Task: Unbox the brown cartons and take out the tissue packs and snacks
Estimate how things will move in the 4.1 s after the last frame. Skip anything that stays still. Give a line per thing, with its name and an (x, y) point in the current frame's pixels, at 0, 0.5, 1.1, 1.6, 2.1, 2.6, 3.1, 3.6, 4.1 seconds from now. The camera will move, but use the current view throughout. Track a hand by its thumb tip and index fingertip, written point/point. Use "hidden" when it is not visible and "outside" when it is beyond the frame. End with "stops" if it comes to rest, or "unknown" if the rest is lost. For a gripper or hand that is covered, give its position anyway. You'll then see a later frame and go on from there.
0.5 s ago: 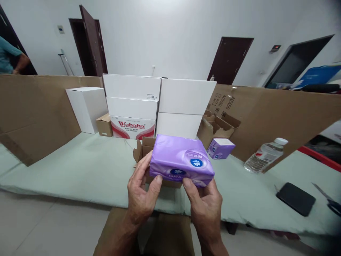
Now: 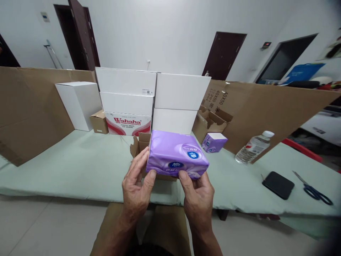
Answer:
brown cardboard carton: (142, 144) (142, 144) (142, 144) (142, 144) (142, 144) (173, 154) (174, 157) (251, 162) (239, 154)
purple tissue pack: (177, 154) (175, 153) (171, 156) (164, 158) (140, 156) (137, 159) (133, 159) (153, 163) (167, 169)
left hand: (153, 170)/(150, 152) (151, 170)/(147, 154) (149, 175)/(141, 157) (150, 180)/(134, 145) (127, 171)/(116, 147) (125, 172)/(114, 149) (123, 171)/(112, 149) (142, 173)/(132, 152) (158, 175)/(147, 156)
right hand: (179, 167)/(187, 153) (177, 167)/(183, 153) (174, 171)/(179, 156) (168, 175)/(179, 154) (196, 171)/(195, 165) (178, 167)/(176, 165) (188, 162)/(186, 164) (267, 179)/(266, 181) (249, 168)/(246, 166)

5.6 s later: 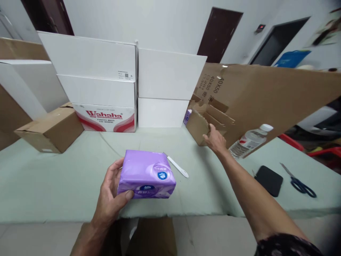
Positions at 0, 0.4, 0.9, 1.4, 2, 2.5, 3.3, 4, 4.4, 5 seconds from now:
purple tissue pack: (147, 174) (153, 179) (147, 191) (146, 191) (198, 163) (217, 158) (213, 149) (209, 147) (216, 151) (212, 142)
left hand: (134, 187)/(124, 160) (137, 196)/(127, 161) (132, 215)/(122, 167) (142, 215)/(131, 169) (132, 196)/(131, 170) (139, 197)/(141, 179) (142, 193)/(145, 184) (141, 193)/(145, 186) (138, 194)/(142, 186) (135, 189)/(139, 183)
right hand: (204, 135)/(210, 126) (186, 165)/(177, 145) (158, 241)/(148, 161) (153, 228)/(145, 163) (198, 174)/(201, 150) (212, 169)/(213, 154) (219, 152)/(214, 140) (214, 151)/(208, 137) (220, 155)/(216, 142) unknown

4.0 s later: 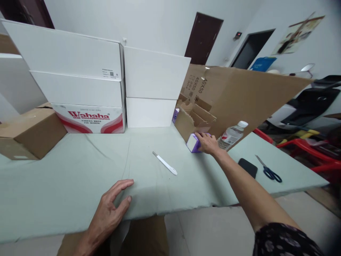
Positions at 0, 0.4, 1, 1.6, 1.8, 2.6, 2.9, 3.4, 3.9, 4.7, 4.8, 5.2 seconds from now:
brown cardboard carton: (32, 133) (32, 133) (32, 133) (32, 133) (34, 130) (75, 162) (125, 164) (132, 165) stops
white utility knife: (165, 164) (165, 164) (165, 164) (165, 164) (165, 164) (165, 164) (165, 164) (165, 164) (163, 160) (103, 158) (103, 158) (111, 157)
left hand: (129, 193)/(134, 185) (126, 195)/(131, 186) (123, 190)/(127, 183) (48, 161)/(24, 150) (35, 140)/outside (37, 189)/(29, 164) (84, 182)/(92, 151) (94, 163)/(101, 149) stops
right hand: (200, 146)/(195, 134) (205, 150)/(202, 138) unknown

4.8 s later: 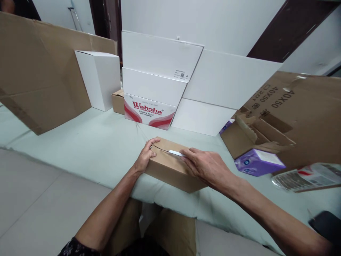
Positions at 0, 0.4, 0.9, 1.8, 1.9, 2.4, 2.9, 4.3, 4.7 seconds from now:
brown cardboard carton: (173, 166) (174, 166) (176, 165) (179, 167) (178, 168) (178, 170) (182, 167) (176, 167) (180, 168)
purple tissue pack: hidden hidden hidden (184, 166) (184, 166) (184, 166) (184, 166) (179, 163) (177, 162)
white utility knife: (175, 153) (184, 155) (234, 171) hidden hidden hidden hidden hidden hidden
left hand: (154, 154)/(159, 141) (153, 154)/(158, 142) (154, 154)/(158, 142) (156, 161)/(152, 157) (155, 163)/(151, 160) (150, 169)/(156, 163) (151, 170)/(166, 166) (159, 169)/(146, 146) (161, 170)/(148, 147)
right hand: (183, 157)/(184, 160) (195, 157)/(195, 162) (234, 167)/(233, 164) (211, 184)/(210, 170) (212, 185)/(208, 177) (207, 194)/(197, 187) (198, 175)/(206, 176) (189, 173)/(186, 163) unknown

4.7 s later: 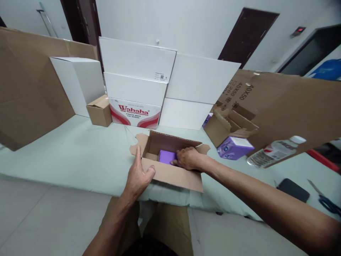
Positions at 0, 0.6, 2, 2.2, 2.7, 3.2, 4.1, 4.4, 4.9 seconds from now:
brown cardboard carton: (169, 162) (170, 161) (173, 155) (173, 154) (172, 153) (174, 156) (185, 138) stops
purple tissue pack: (166, 157) (163, 155) (157, 146) (160, 146) (157, 145) (173, 140) (190, 166) (193, 168) (193, 169)
left hand: (152, 166)/(138, 146) (152, 165)/(139, 145) (153, 161)/(141, 144) (152, 160)/(140, 144) (154, 159)/(147, 146) (155, 150)/(152, 156) (169, 179)/(155, 153) (166, 185)/(156, 159) (166, 186)/(157, 161)

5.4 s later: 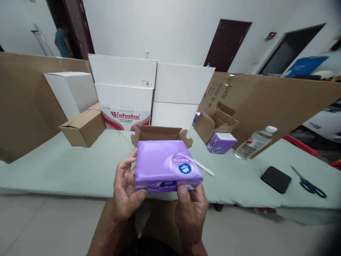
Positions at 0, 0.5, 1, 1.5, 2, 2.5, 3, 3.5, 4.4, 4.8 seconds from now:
brown cardboard carton: (161, 135) (161, 135) (161, 135) (163, 145) (198, 150) (269, 166) (258, 161) (240, 147) (219, 129) (214, 124)
purple tissue pack: (167, 166) (144, 170) (124, 171) (121, 170) (124, 172) (142, 174) (150, 173) (153, 173) (155, 169) (157, 168)
left hand: (147, 187)/(135, 159) (129, 187)/(123, 150) (99, 184)/(104, 157) (98, 181)/(96, 153) (101, 180)/(105, 156) (130, 181)/(129, 152) (140, 179)/(137, 154) (142, 177)/(139, 154) (146, 170)/(141, 153) (149, 169)/(143, 153)
right hand: (180, 183)/(186, 162) (179, 197)/(177, 171) (188, 159)/(189, 149) (182, 155)/(179, 156) (219, 168)/(217, 169) (286, 188)/(284, 197) (269, 179)/(266, 180) (246, 161)/(245, 160) (222, 136)/(220, 137) (210, 133)/(219, 128)

